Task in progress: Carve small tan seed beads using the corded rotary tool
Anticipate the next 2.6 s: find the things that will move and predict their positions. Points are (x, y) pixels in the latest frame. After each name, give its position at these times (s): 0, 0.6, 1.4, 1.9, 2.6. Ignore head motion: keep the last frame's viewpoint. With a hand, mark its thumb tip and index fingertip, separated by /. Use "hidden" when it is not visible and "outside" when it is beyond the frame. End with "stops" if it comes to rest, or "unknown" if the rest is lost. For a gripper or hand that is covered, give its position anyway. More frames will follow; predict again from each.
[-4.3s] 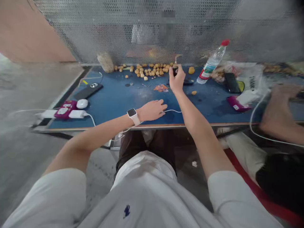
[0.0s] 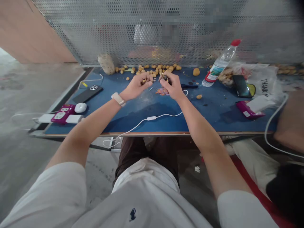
black corded rotary tool: (167, 79) (162, 89) (159, 92) (160, 93) (164, 88)
small tan seed bead: (151, 79) (145, 88) (146, 91) (147, 92) hidden
left hand: (155, 82)/(150, 84) (146, 88)/(145, 88) (147, 93)/(146, 93) (147, 94)/(147, 93) (156, 118)/(154, 118)
right hand: (156, 80)/(156, 83) (151, 91)/(152, 91) (150, 95)/(152, 93) (150, 95)/(152, 94) (153, 90)/(156, 92)

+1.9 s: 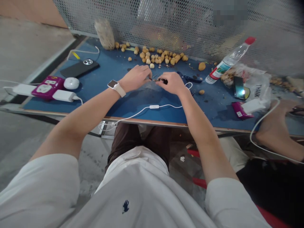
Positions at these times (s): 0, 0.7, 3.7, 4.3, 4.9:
black corded rotary tool: (163, 81) (168, 77) (164, 77) stops
small tan seed bead: (150, 78) hidden (145, 69) (146, 70) (145, 66)
left hand: (149, 80)/(149, 79) (158, 107)/(155, 107) (152, 73)/(146, 65) (152, 73)/(142, 66) (153, 67)/(141, 65)
right hand: (153, 82)/(154, 82) (157, 77)/(159, 80) (155, 76)/(154, 77) (155, 75)/(154, 76) (157, 73)/(154, 76)

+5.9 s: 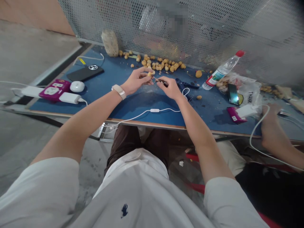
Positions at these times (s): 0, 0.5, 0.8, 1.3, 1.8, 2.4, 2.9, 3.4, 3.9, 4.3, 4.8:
small tan seed bead: (150, 75) (149, 77) (150, 79) stops
left hand: (155, 78)/(153, 73) (153, 82)/(151, 76) (151, 75)/(152, 73) (151, 75)/(151, 75) (152, 75)/(151, 76) (151, 77)/(151, 77) (150, 79)/(151, 79) (151, 79)/(151, 79) (149, 82)/(152, 80) (149, 77)/(149, 78) (151, 77)/(144, 78)
right hand: (155, 82)/(154, 82) (153, 83)/(153, 85) (154, 83)/(153, 85) (152, 85)/(152, 85) (152, 85)/(152, 86) stops

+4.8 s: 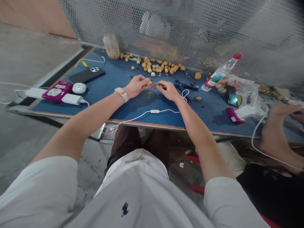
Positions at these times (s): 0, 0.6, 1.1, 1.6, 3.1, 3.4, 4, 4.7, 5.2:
left hand: (152, 78)/(145, 79) (149, 74)/(144, 79) (149, 74)/(148, 77) (150, 74)/(148, 76) (148, 91)/(146, 90) (153, 84)/(152, 78) (151, 86)/(152, 81) (150, 81)/(152, 80) (148, 83)/(151, 83)
right hand: (154, 85)/(155, 88) (153, 86)/(153, 88) (151, 87)/(152, 90) (154, 85)/(153, 87) (160, 78)/(157, 82) unknown

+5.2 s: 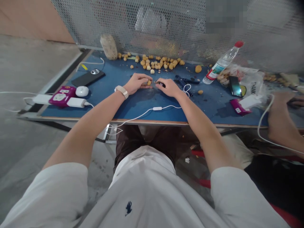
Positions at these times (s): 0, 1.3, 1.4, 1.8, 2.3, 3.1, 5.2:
black corded rotary tool: (162, 84) (160, 85) (160, 86) (160, 87) (162, 87) hidden (163, 92)
right hand: (154, 85)/(154, 86) (153, 87)/(152, 87) (153, 87)/(152, 87) (153, 88)/(153, 86) (156, 91)/(158, 88) (156, 114)/(155, 108) unknown

